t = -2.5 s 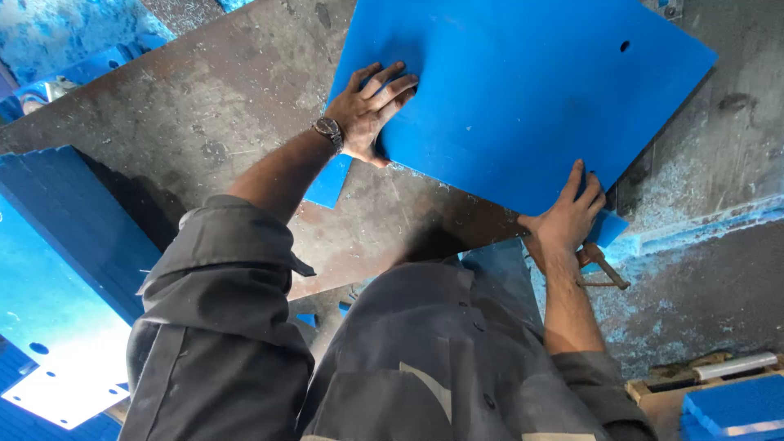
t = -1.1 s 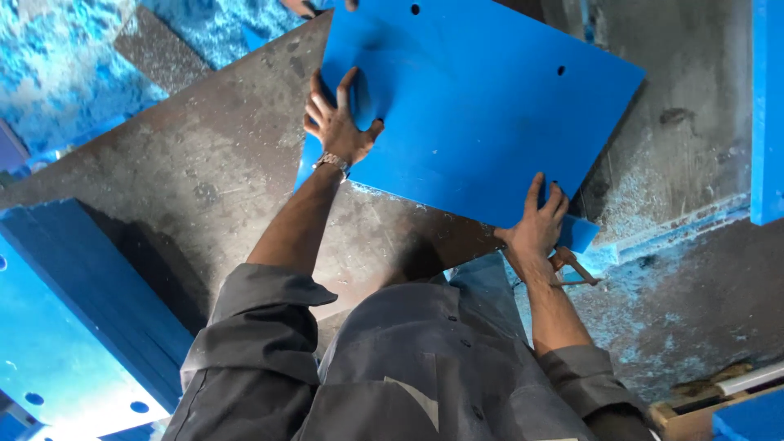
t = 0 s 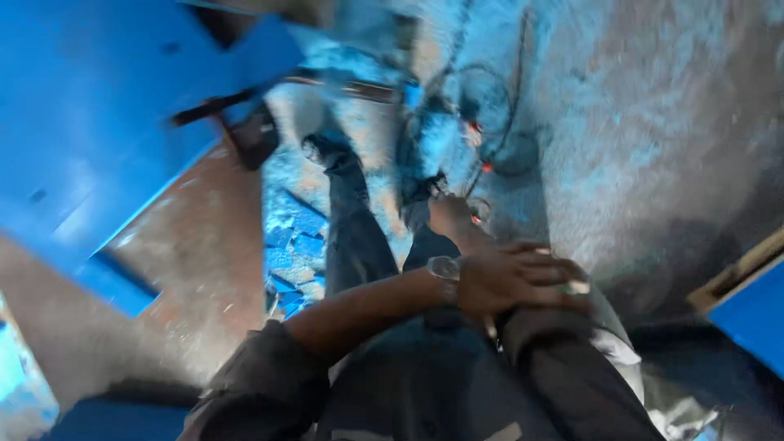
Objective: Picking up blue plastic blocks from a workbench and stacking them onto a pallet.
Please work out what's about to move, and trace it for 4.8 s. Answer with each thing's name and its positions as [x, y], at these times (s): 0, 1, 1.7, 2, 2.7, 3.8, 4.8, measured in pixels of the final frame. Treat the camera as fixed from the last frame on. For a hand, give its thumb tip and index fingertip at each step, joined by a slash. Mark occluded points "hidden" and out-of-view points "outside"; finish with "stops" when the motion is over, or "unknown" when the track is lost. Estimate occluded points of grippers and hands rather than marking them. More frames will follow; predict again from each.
red plug on green cable: [486, 167] [602, 180] [610, 157] [610, 156] [642, 168] [607, 159] [591, 159]
left hand: [495, 348]/[584, 302] [611, 208]/[604, 197] [619, 195]/[608, 195] [620, 194]/[609, 196] [617, 173]/[607, 173] stops
right hand: [426, 222]/[431, 209] [581, 185]/[593, 181] [595, 162]/[604, 159] [595, 161]/[605, 158] [634, 177]/[619, 170] [597, 162]/[608, 160] [580, 160]/[596, 159]

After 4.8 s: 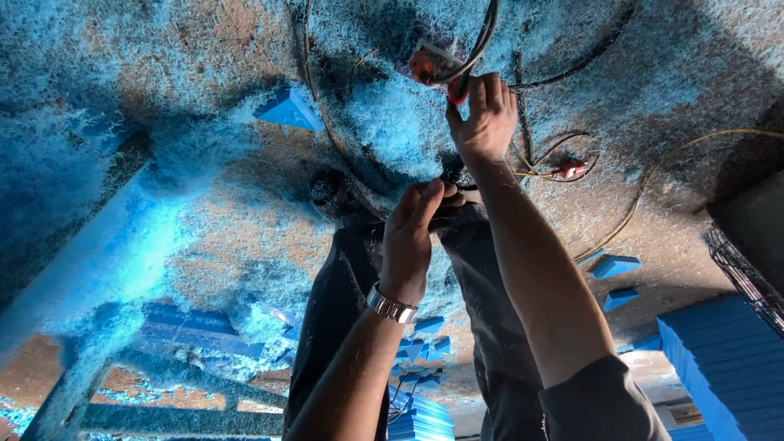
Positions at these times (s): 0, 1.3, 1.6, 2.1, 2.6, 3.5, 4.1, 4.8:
blue plastic plate with four holes: hidden [26, 326] [26, 326] outside outside outside stops
red plug on green cable: [458, 91] [286, 320] stops
rusty metal sliding table with clamped blue guide: hidden [262, 387] [262, 387] [262, 387] outside outside stops
left hand: [433, 189]/[450, 189] outside outside outside outside outside outside outside
right hand: [448, 101]/[469, 82] outside outside outside outside outside outside outside

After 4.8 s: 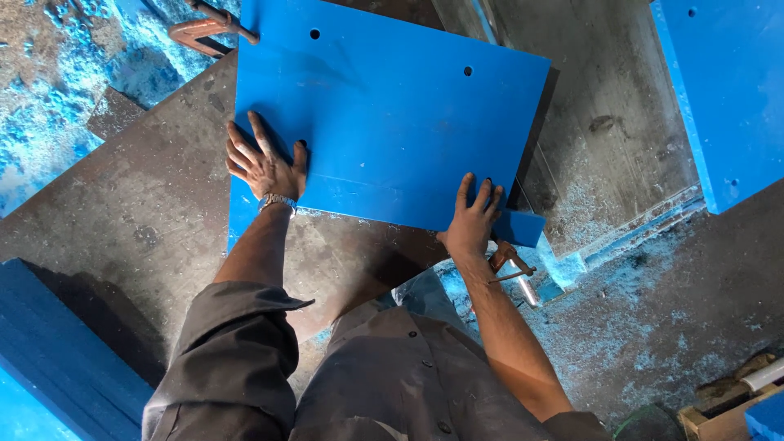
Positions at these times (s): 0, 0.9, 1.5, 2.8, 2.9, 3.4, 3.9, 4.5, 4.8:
blue plastic plate with four holes: [382, 110] [382, 109] [382, 108] [388, 102] [385, 100] [386, 136] stops
rusty metal sliding table with clamped blue guide: [203, 233] [203, 234] [201, 235] [197, 221] [192, 217] [209, 266] [228, 275] stops
left hand: [300, 146]/[245, 112] [300, 145]/[245, 111] [299, 144]/[244, 110] [295, 137]/[241, 104] [294, 135]/[240, 103] [401, 293]/[386, 268] [381, 298]/[388, 270] [525, 418]/[523, 414] [516, 382]/[521, 379]
right hand: [434, 234]/[470, 174] [433, 233]/[471, 172] [434, 232]/[471, 172] [435, 225]/[470, 168] [445, 211]/[469, 167] [429, 226]/[432, 194] [483, 431]/[488, 421] outside [509, 405]/[512, 407]

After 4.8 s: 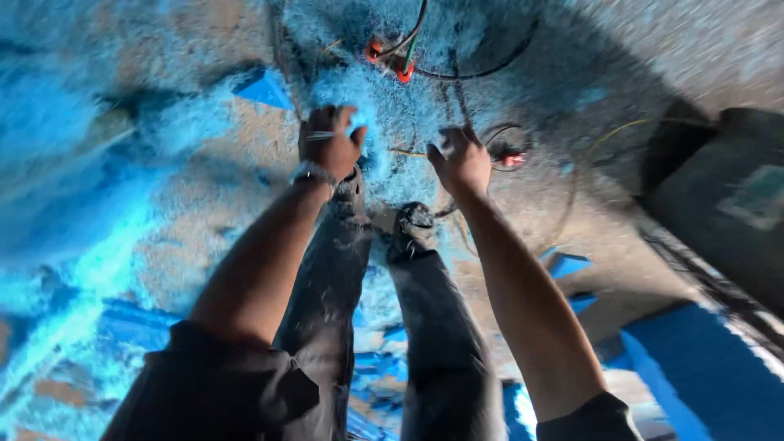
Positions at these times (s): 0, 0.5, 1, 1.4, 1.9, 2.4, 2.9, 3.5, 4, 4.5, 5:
red plug on green cable: [404, 74] [396, 78] [404, 77] [422, 88] [422, 88] [422, 88] hidden hidden hidden hidden hidden
left hand: [363, 128]/[354, 109] [368, 64]/[368, 47] [366, 64]/[363, 53] [365, 216]/[355, 197] [263, 363]/[273, 347] outside outside outside outside outside outside
right hand: [431, 147]/[443, 133] [393, 81]/[408, 65] [401, 82]/[413, 72] [445, 111]/[458, 101] [444, 295]/[449, 294] [424, 406]/[436, 395] outside outside outside outside outside

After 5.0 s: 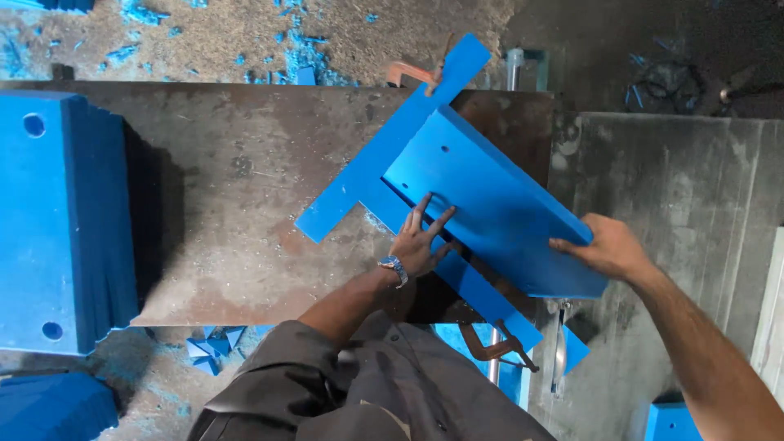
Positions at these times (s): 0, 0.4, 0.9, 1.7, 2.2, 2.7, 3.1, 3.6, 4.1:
blue plastic plate with four holes: [490, 208] [439, 249] [269, 299] [102, 298] outside outside outside outside outside
left hand: [450, 249]/[454, 209] [437, 316]/[402, 237] [270, 364]/[276, 329] outside/[81, 412] [1, 355]/[5, 357] [16, 352]/[11, 358] [16, 355]/outside [241, 340]/[233, 327] [341, 353]/[337, 345]
right hand: [554, 245]/[575, 243] [457, 289]/[484, 271] [180, 277]/[209, 263] [193, 277]/[187, 258] [36, 242]/[53, 229] [67, 221]/[113, 203] [159, 274]/[179, 261] unknown

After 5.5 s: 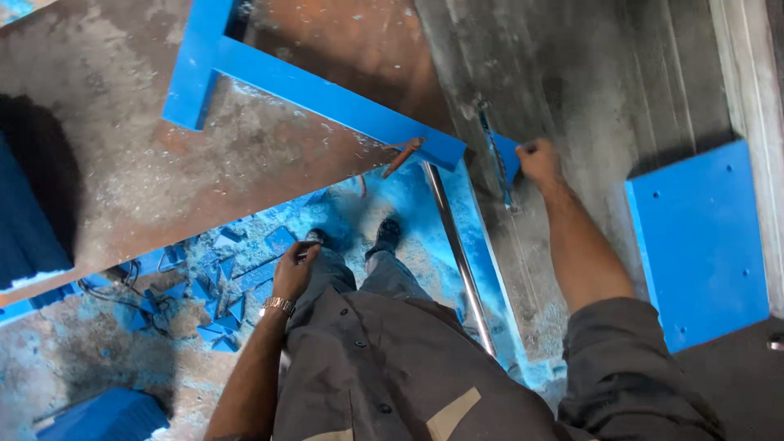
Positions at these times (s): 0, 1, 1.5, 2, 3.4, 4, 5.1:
small blue triangular offcut: [506, 156] [150, 384] outside outside hidden hidden hidden
blue plastic plate with four holes: [698, 243] [698, 243] [698, 243] [698, 243] [698, 243] [658, 4] outside
rusty metal sliding table with clamped blue guide: [153, 141] [148, 125] [153, 135] [158, 146] [123, 87] [179, 90] [143, 124]
left hand: [318, 247]/[314, 246] [226, 209]/[236, 213] [208, 210]/[218, 209] [214, 229]/[223, 227] [342, 117]/[336, 88] [415, 98]/[409, 81] [387, 93]/[379, 92]
right hand: [516, 149]/[529, 145] [309, 280]/[308, 268] unknown

